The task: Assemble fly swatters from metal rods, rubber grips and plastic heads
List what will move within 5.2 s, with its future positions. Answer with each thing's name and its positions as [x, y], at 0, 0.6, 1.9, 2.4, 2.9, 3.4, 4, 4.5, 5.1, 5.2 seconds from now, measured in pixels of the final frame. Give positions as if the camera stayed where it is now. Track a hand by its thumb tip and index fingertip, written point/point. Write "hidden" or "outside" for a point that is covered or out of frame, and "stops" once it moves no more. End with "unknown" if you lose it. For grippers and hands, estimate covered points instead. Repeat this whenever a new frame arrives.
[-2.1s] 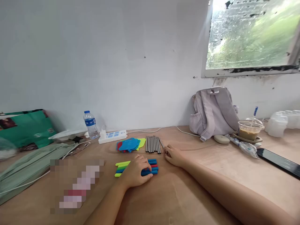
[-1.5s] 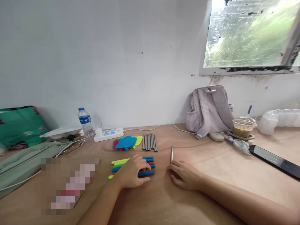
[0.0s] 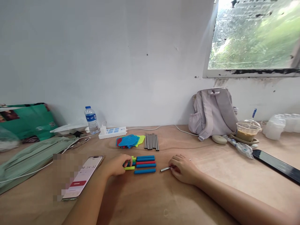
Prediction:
metal rod: [168, 168] [164, 169] [168, 168] [167, 168] [165, 161] [166, 160] [167, 160] [174, 153] [194, 148] [197, 146]
blue rubber grip: [145, 171] [147, 170] [152, 166] [150, 167] [146, 161] [148, 163] [148, 163] [157, 164] [194, 172] [204, 171]
left hand: [121, 171]/[129, 168] [146, 176]/[145, 172] [156, 169]/[156, 167] [155, 169]/[156, 166] [148, 162]/[148, 161] [152, 165]/[152, 164] [153, 164]/[151, 164] [160, 164]/[159, 164] [132, 146]/[136, 139] [131, 146]/[136, 140]
right hand: [174, 169]/[170, 168] [169, 169]/[166, 170] [171, 169]/[169, 168] [173, 172]/[168, 168] [179, 162]/[176, 162] [175, 161]/[173, 160] [175, 160]/[175, 161] [180, 150]/[176, 153] [194, 138]/[192, 145] [196, 137]/[194, 144]

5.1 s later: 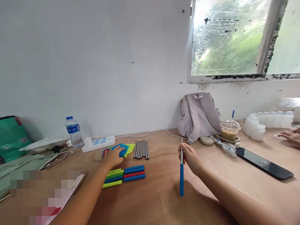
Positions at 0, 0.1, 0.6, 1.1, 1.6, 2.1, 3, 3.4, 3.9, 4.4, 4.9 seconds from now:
metal rod: [182, 154] [184, 152] [181, 147] [171, 165] [168, 172] [166, 178] [167, 180] [169, 183] [170, 180] [171, 163] [189, 151]
blue rubber grip: [182, 180] [191, 179] [197, 174] [192, 165] [188, 166] [188, 167] [189, 167] [190, 169] [190, 166] hidden hidden
blue plastic swatter head: [119, 149] [119, 149] [120, 136] [147, 181] [141, 192] [138, 201] [140, 203] [144, 207] [146, 206] [147, 160] [178, 142]
left hand: [120, 158]/[124, 148] [119, 158]/[125, 150] [122, 138]/[129, 135] [159, 176]/[162, 169] [159, 186]/[159, 182] [154, 186]/[152, 190] [158, 190]/[157, 190] [160, 192]/[159, 194] [163, 188]/[159, 192] [156, 154]/[155, 141] [121, 139]/[124, 138]
right hand: [181, 144]/[180, 150] [182, 143]/[181, 150] [179, 146]/[176, 147] [168, 167]/[164, 167] [165, 177]/[159, 176] [162, 184]/[156, 182] [168, 185]/[168, 185] [171, 188]/[170, 186] [172, 187]/[171, 182] [171, 165]/[171, 166] [193, 153]/[192, 153]

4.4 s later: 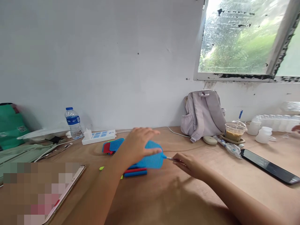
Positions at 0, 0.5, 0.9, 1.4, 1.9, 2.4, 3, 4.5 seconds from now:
metal rod: [175, 161] [192, 149] [193, 150] [195, 152] stops
blue plastic swatter head: [150, 156] [181, 140] stops
metal rod: [150, 146] [150, 146] [150, 146] [150, 146] [150, 146] [155, 148] [180, 141] [186, 146]
blue rubber grip: [135, 174] [135, 174] [135, 174] [135, 174] [135, 174] [139, 173] [143, 173] [167, 174]
left hand: [161, 151]/[160, 137] [124, 133]/[126, 132] [125, 150]/[130, 148] [131, 171]/[136, 164] [135, 177]/[140, 174] [139, 179]/[145, 172] [140, 177]/[147, 175] [170, 170]/[167, 163]
right hand: [175, 162]/[174, 163] [196, 152]/[194, 151] [196, 152]/[196, 151] [158, 164]/[153, 159] [153, 158]/[151, 155] [159, 152]/[161, 153] [175, 145]/[174, 151] [175, 155]/[172, 159]

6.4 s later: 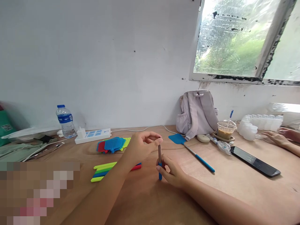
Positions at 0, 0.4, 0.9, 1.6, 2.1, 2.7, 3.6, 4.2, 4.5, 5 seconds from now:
blue rubber grip: [160, 172] [160, 171] [161, 172] [161, 171] [172, 167] [173, 154] [179, 153] [179, 156] [177, 156] [177, 153]
blue plastic swatter head: [114, 144] [114, 144] [114, 144] [116, 144] [123, 144] [127, 168] [129, 151] [131, 152] [129, 147] [135, 142]
left hand: [162, 140]/[161, 138] [162, 140]/[160, 138] [149, 131]/[151, 128] [111, 149]/[116, 146] [122, 125]/[128, 128] [141, 150]/[139, 156] [156, 165]/[148, 160] [154, 160]/[150, 157] [153, 157]/[150, 155] [143, 136]/[139, 133]
right hand: [158, 168]/[158, 167] [158, 168]/[157, 168] [160, 162]/[159, 163] [161, 161]/[161, 162] [165, 162]/[162, 160] [170, 156]/[166, 153] [172, 155]/[173, 155] [171, 158]/[174, 158] [168, 158]/[171, 159] [171, 153]/[171, 152]

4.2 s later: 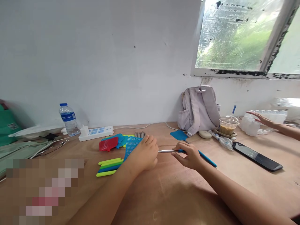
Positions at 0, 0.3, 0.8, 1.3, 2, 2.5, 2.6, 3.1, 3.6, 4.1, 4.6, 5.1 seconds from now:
metal rod: [166, 151] [164, 150] [164, 145] [165, 146] [189, 138] [191, 142] stops
blue rubber grip: [181, 151] [179, 152] [179, 149] [181, 152] [203, 155] [204, 156] [204, 156] [207, 153] stops
blue plastic swatter head: [134, 148] [131, 143] [138, 138] [138, 139] [175, 131] [177, 133] stops
metal rod: [146, 141] [146, 141] [146, 141] [146, 141] [146, 141] [146, 141] [146, 141] [146, 140] [154, 151] [158, 154] [159, 154] [163, 142]
red rubber grip: [134, 164] [134, 164] [134, 164] [134, 164] [134, 164] [134, 164] [134, 164] [134, 164] [134, 164] [138, 164] [136, 164] [141, 164]
left hand: [156, 156]/[153, 153] [155, 153]/[153, 151] [145, 132]/[142, 130] [148, 135]/[144, 132] [131, 126]/[132, 125] [133, 137]/[133, 139] [139, 143]/[141, 145] [147, 153]/[150, 155] [161, 171]/[166, 169] [139, 165]/[142, 162] [137, 165]/[139, 163] [143, 166]/[147, 165]
right hand: [173, 153]/[176, 153] [170, 153]/[173, 154] [173, 148]/[173, 148] [173, 152]/[171, 150] [194, 142]/[192, 142] [196, 146]/[195, 146] [195, 144]/[194, 144] [172, 151]/[170, 152] [166, 156]/[162, 156] [162, 162]/[160, 162] [168, 158]/[163, 157] [167, 149]/[165, 154]

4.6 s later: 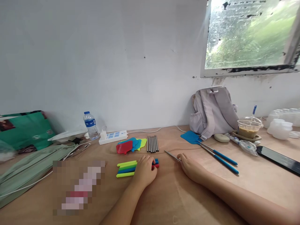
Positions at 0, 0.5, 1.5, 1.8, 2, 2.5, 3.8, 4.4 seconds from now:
metal rod: [173, 157] [177, 144] [196, 150] [192, 146] [187, 146] [180, 148] [177, 158] [178, 157]
red rubber grip: [153, 166] [157, 166] [179, 174] [182, 175] [181, 172] [178, 171] [179, 178] [178, 177]
left hand: [152, 167]/[155, 166] [158, 168]/[162, 168] [182, 180]/[184, 176] [182, 183]/[187, 177] [180, 181]/[185, 176] [179, 181]/[182, 177] [126, 156]/[128, 154] [125, 153]/[126, 150]
right hand: [183, 162]/[177, 161] [182, 152]/[180, 157] [189, 157]/[186, 159] [187, 158]/[180, 153] [183, 159]/[176, 153] [181, 161]/[175, 158] [179, 172]/[176, 169] [179, 165]/[176, 172]

